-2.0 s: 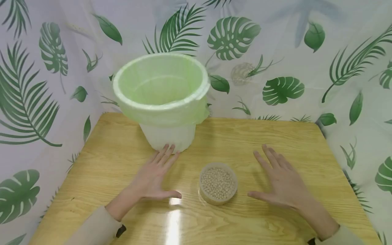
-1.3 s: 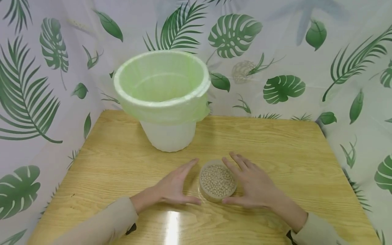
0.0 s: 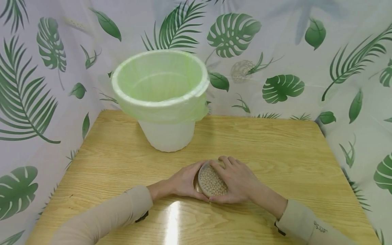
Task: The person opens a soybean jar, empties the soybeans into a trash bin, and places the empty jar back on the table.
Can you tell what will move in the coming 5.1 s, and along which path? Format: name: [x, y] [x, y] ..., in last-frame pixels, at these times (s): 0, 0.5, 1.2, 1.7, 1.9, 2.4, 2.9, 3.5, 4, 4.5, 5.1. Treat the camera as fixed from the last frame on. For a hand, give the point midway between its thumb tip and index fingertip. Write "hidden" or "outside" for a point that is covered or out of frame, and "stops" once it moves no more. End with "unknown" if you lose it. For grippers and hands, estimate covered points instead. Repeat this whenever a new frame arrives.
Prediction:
translucent round plastic lid: [216, 179] [216, 179] [216, 180] [218, 180] [218, 180] [218, 179] [218, 180] [218, 179] [219, 179] [219, 178] [246, 173]
right hand: [214, 174] [215, 174] [215, 176] [218, 176] [218, 177] [220, 178] [220, 177] [221, 176] [218, 176] [220, 175] [246, 170]

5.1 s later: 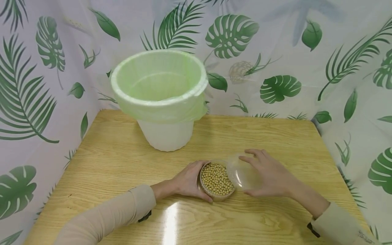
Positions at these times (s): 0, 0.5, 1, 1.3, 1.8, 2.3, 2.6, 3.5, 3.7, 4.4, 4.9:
clear round plastic jar: [217, 180] [218, 180] [218, 180] [219, 180] [211, 177] [193, 164] [181, 154] [145, 95] [138, 81] [145, 64] [153, 66]
translucent round plastic lid: [244, 171] [255, 169] [255, 170] stops
left hand: [217, 174] [217, 175] [219, 174] [220, 174] [213, 171] [196, 160] [185, 152] [151, 101] [146, 88] [153, 68] [160, 71]
right hand: [244, 169] [254, 166] [253, 168] [252, 168] [250, 162] [235, 144] [224, 131] [201, 98] stops

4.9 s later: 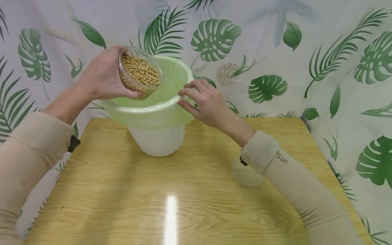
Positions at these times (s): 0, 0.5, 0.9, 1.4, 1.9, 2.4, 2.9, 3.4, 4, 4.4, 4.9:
clear round plastic jar: [139, 71] [144, 76] [145, 76] [144, 75] [141, 73] [139, 72] [138, 71] [137, 72] [135, 68] [134, 67] [134, 64]

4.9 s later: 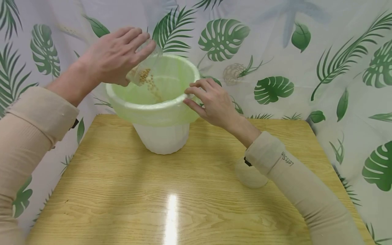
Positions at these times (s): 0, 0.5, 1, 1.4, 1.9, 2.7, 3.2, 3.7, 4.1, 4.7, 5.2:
clear round plastic jar: [142, 62] [142, 60] [141, 64] [142, 67] [143, 67] [142, 64] [136, 62] [125, 60] [125, 72] [134, 122] [165, 157]
left hand: [152, 69] [155, 66] [158, 66] [159, 66] [161, 64] [152, 68] [142, 68] [134, 68] [135, 78] [142, 121] [170, 154]

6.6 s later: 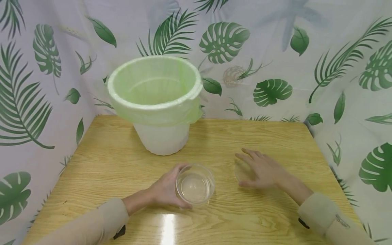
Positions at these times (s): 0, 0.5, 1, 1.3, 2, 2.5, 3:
clear round plastic jar: [195, 185] [198, 191] [204, 191] [204, 191] [204, 192] [203, 192] hidden
translucent round plastic lid: [251, 174] [251, 174] [249, 172] [241, 171] [218, 180] [206, 187] hidden
left hand: [197, 180] [201, 184] [205, 184] stops
right hand: [239, 164] [242, 169] [241, 168] [235, 167] [214, 179] [205, 187] unknown

